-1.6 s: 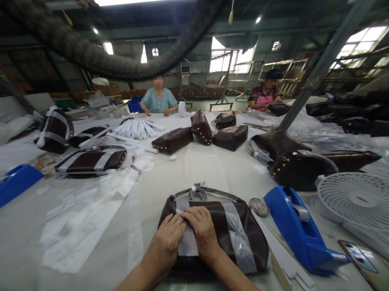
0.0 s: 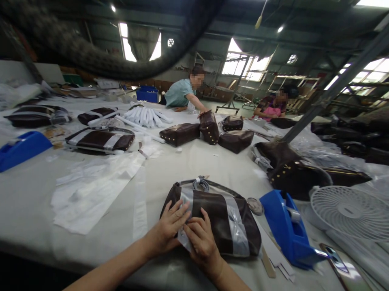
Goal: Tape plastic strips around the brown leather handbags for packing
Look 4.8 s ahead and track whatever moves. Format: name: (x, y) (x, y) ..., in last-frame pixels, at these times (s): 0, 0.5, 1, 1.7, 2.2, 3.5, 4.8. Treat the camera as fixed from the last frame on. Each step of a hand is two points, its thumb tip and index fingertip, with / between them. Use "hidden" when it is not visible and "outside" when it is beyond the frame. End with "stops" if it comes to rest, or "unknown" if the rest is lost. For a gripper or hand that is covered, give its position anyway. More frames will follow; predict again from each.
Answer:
translucent plastic strip: (185, 215) (184, 213) (183, 215) (183, 208) (183, 211) (183, 206) (183, 212)
left hand: (185, 234)/(192, 212) (176, 238)/(188, 234) (176, 232)/(185, 231) (172, 249)/(186, 239) (167, 240)/(180, 237) (169, 246)/(185, 242) (172, 243)/(185, 239)
right hand: (191, 233)/(181, 226) (188, 182)/(187, 176) (176, 185)/(177, 183) (183, 241)/(179, 223) (187, 248)/(179, 242) (179, 248)/(179, 216) (187, 283)/(181, 255)

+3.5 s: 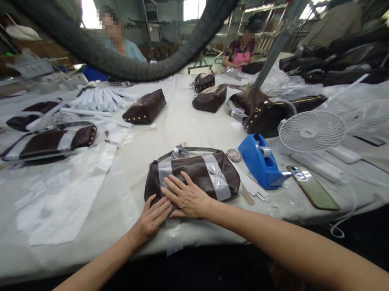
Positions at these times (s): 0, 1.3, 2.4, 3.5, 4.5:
translucent plastic strip: (166, 178) (167, 183) (167, 184) (169, 194) (169, 192)
left hand: (162, 215)/(174, 207) (164, 211)/(174, 204) (166, 211)/(175, 206) (166, 205)/(163, 197) (161, 205)/(161, 201)
right hand: (170, 214)/(163, 188) (182, 236)/(172, 218) (180, 231)/(172, 238) (169, 193)/(170, 197) (168, 193)/(172, 195)

